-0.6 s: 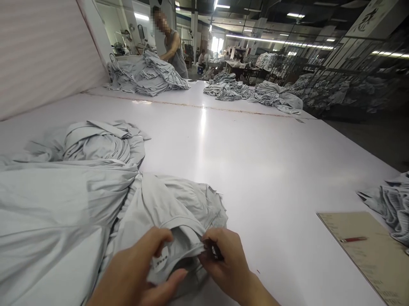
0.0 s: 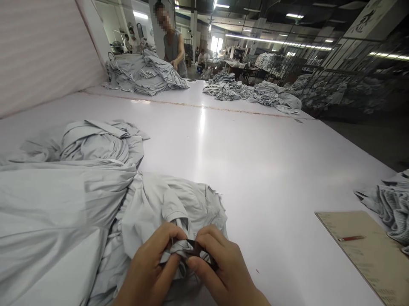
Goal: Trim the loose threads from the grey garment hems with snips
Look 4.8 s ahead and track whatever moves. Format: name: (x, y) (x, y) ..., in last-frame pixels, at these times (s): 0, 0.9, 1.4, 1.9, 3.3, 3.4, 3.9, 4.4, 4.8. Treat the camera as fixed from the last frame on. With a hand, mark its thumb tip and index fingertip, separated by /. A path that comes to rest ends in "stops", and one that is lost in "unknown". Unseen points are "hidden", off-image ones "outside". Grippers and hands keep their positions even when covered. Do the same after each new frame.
dark thread snips: (199, 250) (202, 256) (205, 253) (243, 225) (190, 254) (188, 251) (199, 242) (205, 244) (198, 242)
grey garment: (174, 238) (174, 242) (172, 249) hidden hidden hidden hidden hidden hidden
grey garment: hidden hidden hidden (198, 229) (166, 244) (167, 245) (169, 244) (166, 242) (170, 238)
left hand: (178, 245)/(185, 247) (174, 234)/(171, 265) (165, 255)/(165, 270) unknown
right hand: (191, 255)/(194, 259) (189, 262)/(197, 267) (198, 252)/(206, 265) (232, 220)/(237, 233) (176, 262)/(186, 262) (174, 257)/(182, 258) (184, 248)/(185, 241) (196, 241)/(198, 246) (187, 249)/(191, 245)

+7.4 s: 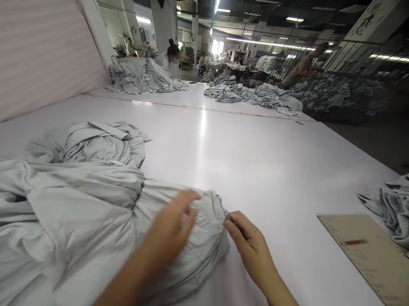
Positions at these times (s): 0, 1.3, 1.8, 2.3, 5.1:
dark thread snips: (233, 223) (199, 249) (207, 246) (213, 252) (221, 242)
grey garment: (201, 234) (175, 239) (174, 251) (177, 244) hidden
right hand: (226, 221)/(228, 234) (189, 251)/(193, 255) (189, 259)/(190, 247) (203, 250)/(204, 251) (210, 239)/(212, 243)

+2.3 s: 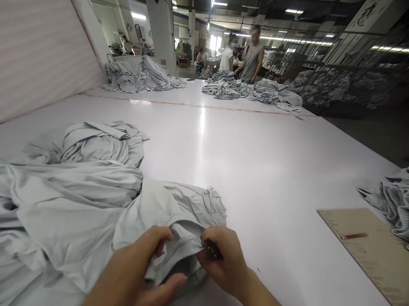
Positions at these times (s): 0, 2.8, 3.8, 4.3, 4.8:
dark thread snips: (212, 249) (220, 239) (210, 247) (188, 254) (193, 250)
grey garment: hidden (184, 241) (171, 241) (161, 245) (157, 250)
left hand: (178, 276)/(171, 250) (155, 242)/(160, 209) (156, 239)/(146, 246) (166, 229)/(156, 243) (117, 251)/(126, 243)
right hand: (202, 247)/(203, 248) (209, 236)/(211, 240) (197, 243)/(199, 247) (176, 261)/(184, 264) (189, 256)/(186, 252)

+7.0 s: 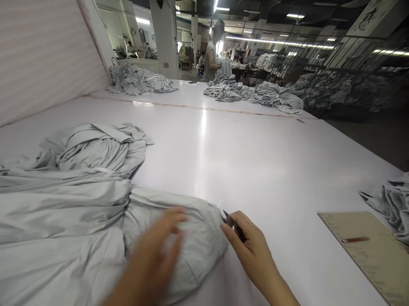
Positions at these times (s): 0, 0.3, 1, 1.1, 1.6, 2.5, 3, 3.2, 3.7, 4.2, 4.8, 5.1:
dark thread snips: (233, 225) (234, 229) (202, 263) (199, 259) (194, 253) (195, 260) (202, 256) (208, 261) (210, 263) (191, 258) (200, 259) (217, 247)
grey garment: (195, 242) (186, 230) (171, 243) (171, 247) (170, 247) (172, 256) (170, 259) (147, 258) (175, 249) (173, 258) (175, 255) (178, 256)
right hand: (224, 223)/(229, 236) (223, 227)/(220, 230) (193, 266)/(198, 264) (188, 267)/(196, 267) (186, 256)/(197, 266) (184, 263)/(195, 274) (190, 264)/(189, 258) (195, 261)/(196, 264) (195, 261)/(198, 265) (186, 264)/(190, 267) (184, 271)/(194, 261) (200, 247)/(208, 252)

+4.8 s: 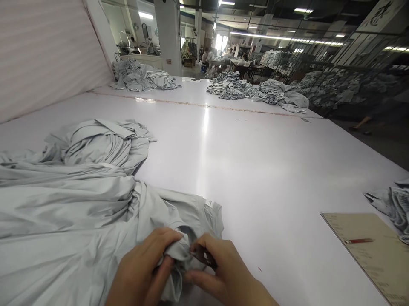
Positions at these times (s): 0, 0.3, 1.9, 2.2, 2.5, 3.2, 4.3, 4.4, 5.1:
dark thread snips: (204, 255) (221, 243) (236, 229) (212, 232) (215, 247) (196, 258) (213, 251) (213, 251) (196, 254)
grey garment: hidden hidden (186, 226) (176, 238) (175, 235) (174, 253) (160, 250) (170, 249) (174, 251)
left hand: (173, 253)/(183, 244) (182, 239)/(175, 267) unknown
right hand: (188, 266)/(197, 256) (204, 243)/(211, 248) (223, 227)/(222, 234) (201, 234)/(206, 239) (202, 247)/(207, 249) (187, 259)/(193, 271) (200, 248)/(203, 254) (204, 248)/(206, 255) (187, 256)/(191, 264)

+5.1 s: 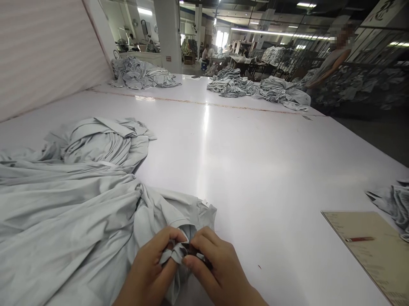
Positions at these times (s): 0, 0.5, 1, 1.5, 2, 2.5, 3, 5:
dark thread snips: (196, 252) (216, 233) (200, 257) (203, 255) (230, 227) (204, 235) (194, 259) (208, 258)
grey garment: hidden hidden hidden hidden (179, 220) (171, 239) (166, 250) (167, 253)
left hand: (182, 248)/(187, 248) (181, 241)/(173, 272) (183, 246)/(187, 250) (183, 248)/(184, 260) (206, 245)/(214, 238) (160, 229)/(157, 235) (156, 247)/(142, 270) (164, 268)/(151, 266)
right hand: (187, 255)/(190, 263) (202, 232)/(208, 236) (188, 260)/(191, 265) (192, 256)/(198, 268) (221, 223)/(227, 237) (192, 236)/(202, 241) (178, 268)/(191, 270) (196, 255)/(197, 262)

